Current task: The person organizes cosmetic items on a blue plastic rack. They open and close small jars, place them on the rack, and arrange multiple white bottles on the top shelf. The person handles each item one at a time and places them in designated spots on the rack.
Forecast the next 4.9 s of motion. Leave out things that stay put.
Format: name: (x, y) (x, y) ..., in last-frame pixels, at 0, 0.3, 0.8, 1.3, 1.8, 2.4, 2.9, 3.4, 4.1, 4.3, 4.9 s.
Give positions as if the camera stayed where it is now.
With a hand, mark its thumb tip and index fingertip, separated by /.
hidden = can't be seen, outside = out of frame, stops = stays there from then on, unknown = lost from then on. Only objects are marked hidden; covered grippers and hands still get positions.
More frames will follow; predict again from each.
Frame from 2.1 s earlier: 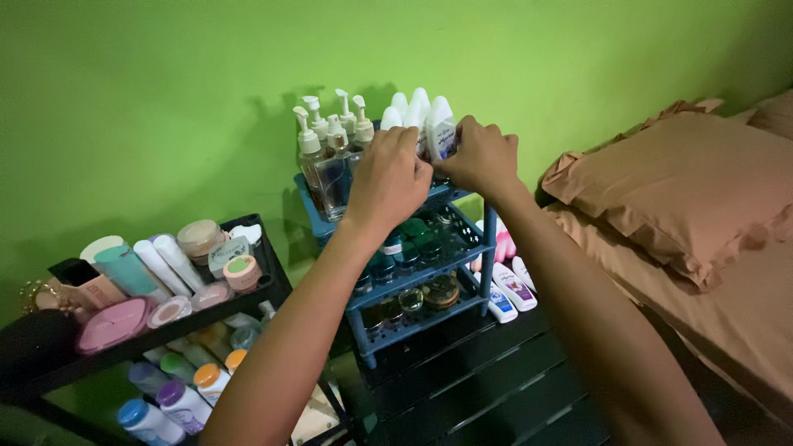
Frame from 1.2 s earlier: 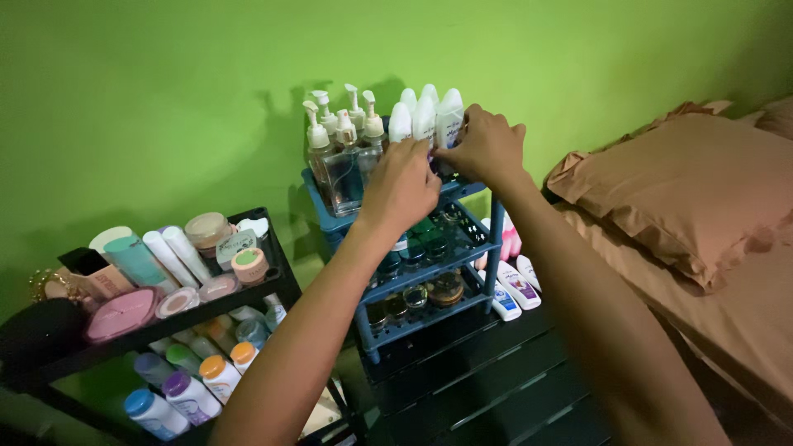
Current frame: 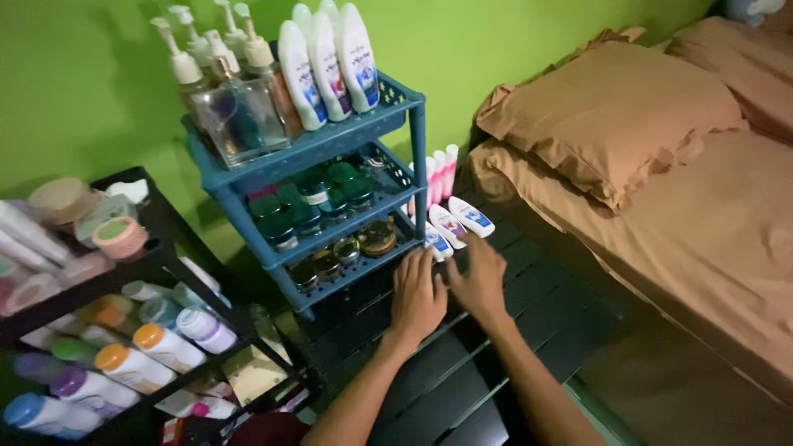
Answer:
white lotion bottle with blue label: (436, 242) (436, 242) (441, 245) (448, 257) (444, 254) (445, 256) (439, 252) (445, 254) (427, 253) (427, 257) (442, 255)
left hand: (439, 276)/(431, 244) (433, 284)/(424, 252) (435, 283)/(425, 253) (433, 276)/(426, 255) (434, 268)/(438, 259) (436, 268)/(437, 260) (429, 263)/(432, 255) (443, 273)/(438, 256) (419, 268)/(433, 250) (408, 267)/(434, 261) (424, 268)/(445, 266)
right hand: (448, 260)/(460, 236) (435, 273)/(444, 238) (440, 268)/(457, 255) (442, 279)/(466, 262) (454, 269)/(447, 257) (466, 262)/(447, 264) (457, 266)/(449, 253) (465, 262)/(449, 260) (437, 284)/(440, 255) (430, 292)/(443, 251) (433, 300)/(433, 260)

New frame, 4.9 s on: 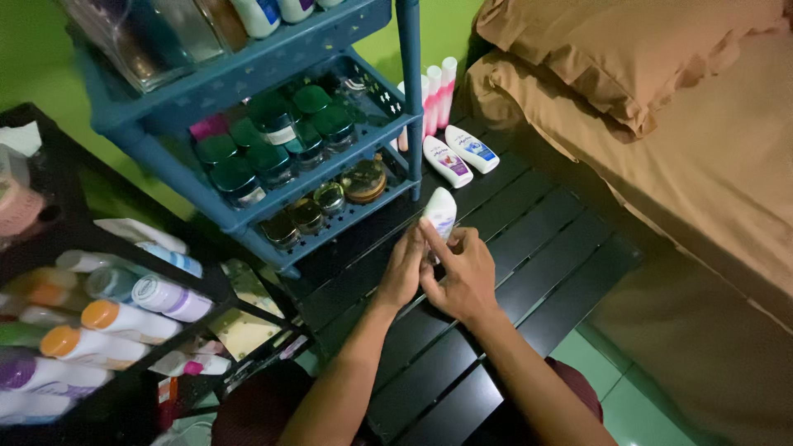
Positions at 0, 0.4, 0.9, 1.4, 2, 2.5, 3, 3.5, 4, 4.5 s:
white lotion bottle with blue label: (437, 221) (430, 226) (429, 225) (433, 229) (391, 125) (329, 25) outside outside outside outside
left hand: (415, 229)/(437, 223) (408, 228)/(436, 226) (402, 226)/(434, 224) (412, 236)/(433, 216) (375, 171)/(363, 135) (219, 54)/(206, 13) outside outside (143, 7)/outside (168, 12)/outside
right hand: (425, 266)/(425, 221) (419, 263)/(454, 206) (418, 264)/(454, 206) (420, 262)/(448, 206) (387, 190)/(408, 113) (268, 103)/outside (194, 1)/outside (218, 54)/(274, 4) (215, 41)/(274, 5) (224, 17)/outside

